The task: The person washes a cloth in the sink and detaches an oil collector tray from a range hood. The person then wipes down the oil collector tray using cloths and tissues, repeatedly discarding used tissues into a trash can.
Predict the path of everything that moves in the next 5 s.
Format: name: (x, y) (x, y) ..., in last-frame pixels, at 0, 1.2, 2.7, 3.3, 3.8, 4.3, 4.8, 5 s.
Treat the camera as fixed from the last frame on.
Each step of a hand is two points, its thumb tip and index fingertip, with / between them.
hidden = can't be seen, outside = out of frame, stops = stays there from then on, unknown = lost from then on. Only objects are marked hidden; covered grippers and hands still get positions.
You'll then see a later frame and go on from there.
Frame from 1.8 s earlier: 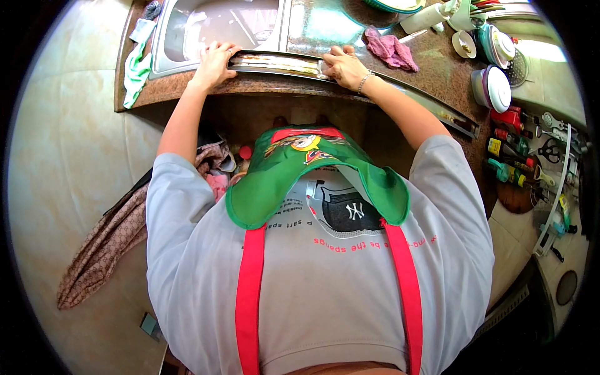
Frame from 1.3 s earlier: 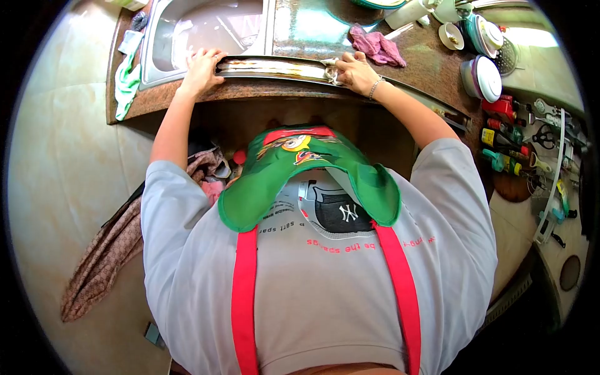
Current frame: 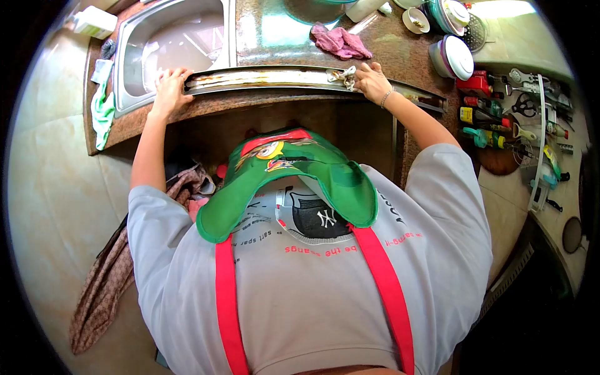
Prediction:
grease-stained crumpled tissue: (344, 78) (404, 82) (229, 221) hidden hidden hidden hidden hidden
left hand: (188, 97)/(191, 71) (188, 98)/(193, 63) (283, 261)/(276, 262) (271, 254)/(267, 255) (277, 266)/(276, 267) (316, 293)/(316, 293) (336, 321)/(337, 319) (343, 333)/(344, 333)
right hand: (361, 89)/(359, 91) (418, 79)/(413, 77) (223, 223)/(221, 219) (200, 261)/(204, 262) (218, 290)/(227, 293) (288, 321)/(294, 321) (324, 340)/(327, 338) (335, 346)/(336, 345)

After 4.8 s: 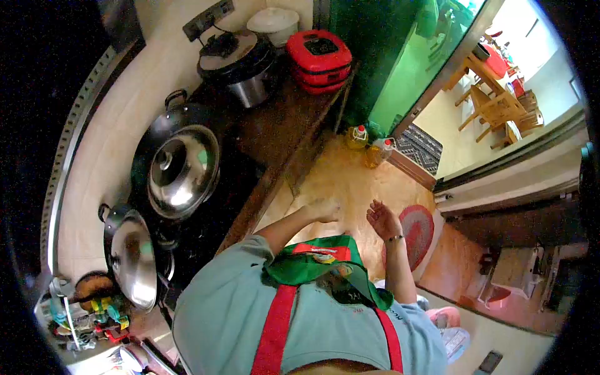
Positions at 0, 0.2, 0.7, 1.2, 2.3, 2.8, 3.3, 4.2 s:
white wiping tissue: hidden hidden hidden hidden (328, 22) (313, 15) (305, 11) (310, 45)
white wiping tissue: hidden hidden hidden hidden hidden (318, 16) (314, 14) (324, 44)
white tissue sheet: hidden hidden (326, 41) (326, 41) (336, 29) (338, 43) (337, 51) (337, 51)
left hand: (339, 217)/(337, 212) (352, 166)/(351, 159) (347, 59)/(346, 48) (345, 51)/(340, 43) (327, 19)/(322, 22) (305, 9)/(306, 13) (294, 9)/(297, 6) (299, 48)/(295, 48)
right hand: (384, 202)/(377, 201) (386, 148)/(380, 148) (359, 65)/(357, 67) (331, 45)/(330, 42) (336, 24)/(336, 23) (342, 35)/(340, 33) (326, 12)/(324, 11) (316, 34)/(310, 35)

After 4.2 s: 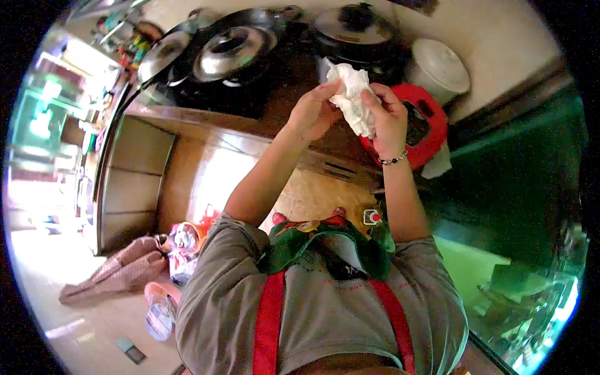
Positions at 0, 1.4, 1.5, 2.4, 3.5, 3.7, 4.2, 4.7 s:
white wiping tissue: (349, 94) (90, 205) (89, 210) (84, 197) (103, 210) (86, 205) stops
white wiping tissue: (357, 111) (116, 184) (109, 180) (88, 166) (92, 160) stops
left hand: (332, 82)/(341, 80) (77, 213)/(79, 210) (77, 220)/(79, 217) (80, 205)/(82, 203) (102, 210)/(102, 211) (86, 204)/(86, 204) stops
right hand: (364, 93)/(364, 88) (102, 178)/(103, 178) (97, 175)/(99, 176) (83, 165)/(85, 164) (82, 170)/(84, 169) (82, 188)/(84, 187) (82, 195)/(82, 198) (82, 203)/(83, 202)

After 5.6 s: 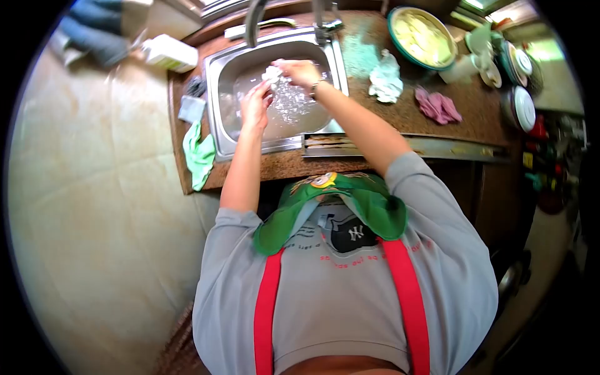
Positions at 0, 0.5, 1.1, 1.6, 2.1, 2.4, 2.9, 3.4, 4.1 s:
white wiping tissue: (272, 74) (289, 79) (308, 78) (299, 77) (366, 94) (459, 132) (510, 159) (503, 154) (498, 152)
left hand: (266, 84)/(267, 81) (271, 85)/(269, 83) (270, 87)/(273, 83) (281, 72)/(291, 74) (366, 101)/(361, 98) (343, 136)/(341, 106) (332, 158)/(332, 119) (339, 159)/(340, 130) (339, 156)/(338, 128)
right hand: (277, 65)/(272, 66) (307, 43)/(305, 55) (321, 54)/(311, 50) (322, 66)/(318, 54) (371, 100)/(367, 93) (461, 139)/(464, 130) (517, 157)/(519, 159) (501, 155)/(507, 154) (496, 153)/(502, 149)

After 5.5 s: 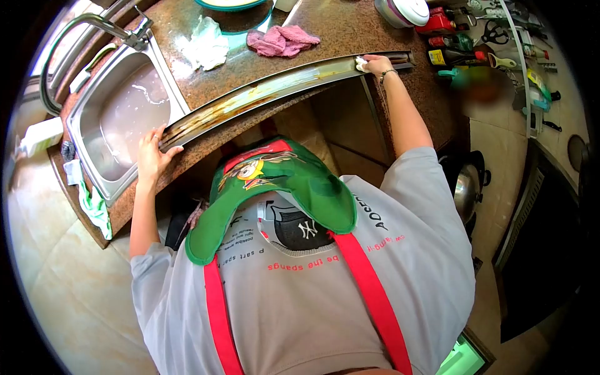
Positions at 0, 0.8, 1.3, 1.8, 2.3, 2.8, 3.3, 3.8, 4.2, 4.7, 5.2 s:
white wiping tissue: (362, 64) (350, 55) (345, 58) (346, 57) (355, 52) (349, 53) (338, 55) (310, 64) (304, 57) (292, 74) (244, 223)
left hand: (178, 149)/(163, 126) (183, 149)/(167, 127) (183, 149)/(168, 127) (182, 149)/(168, 126) (183, 149)/(169, 125) (184, 149)/(169, 125) (182, 148)/(167, 127) (181, 150)/(166, 126) (174, 150)/(151, 132) (231, 203)/(215, 202) (294, 239)/(287, 241)
right hand: (360, 64)/(360, 58) (338, 58)/(356, 57) (356, 54)/(358, 50) (351, 48)/(356, 46) (343, 58)/(349, 57) (349, 53)/(348, 54) (334, 57)/(335, 60) (311, 65)/(309, 60) (319, 53)/(304, 45) (305, 65)/(282, 65) (241, 220)/(235, 222)

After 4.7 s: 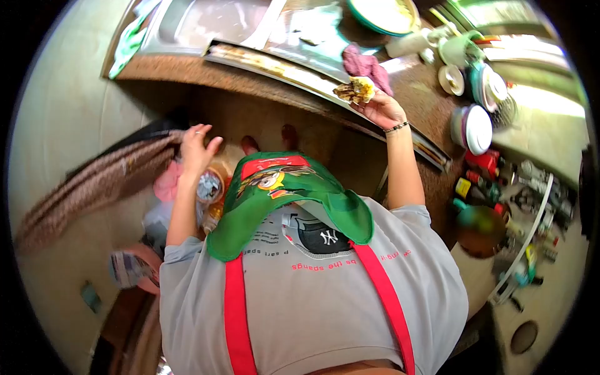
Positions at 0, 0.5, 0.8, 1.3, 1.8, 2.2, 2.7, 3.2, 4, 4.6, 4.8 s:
white wiping tissue: (356, 91) (210, 167) (200, 190) (198, 196) hidden hidden hidden hidden hidden hidden hidden
white wiping tissue: (314, 28) (314, 28) (314, 28) (314, 28) (314, 28) (314, 28) (315, 19) (303, 62) (206, 11) outside outside
left hand: (218, 140)/(208, 126) (231, 223)/(224, 221) (220, 249)/(216, 247) (234, 261)/(233, 260) (214, 251)/(212, 249) (194, 210)/(188, 204) (240, 136)/(236, 125) (292, 53)/(294, 51) (206, 15)/(205, 9) outside outside
right hand: (371, 92)/(355, 80) (211, 162)/(204, 160) (200, 189)/(199, 187) (193, 199)/(195, 190) (216, 185)/(217, 186) (227, 130)/(227, 128) (313, 31)/(318, 28) (313, 34)/(308, 35) (310, 27)/(308, 29) (266, 6)/(266, 11) outside

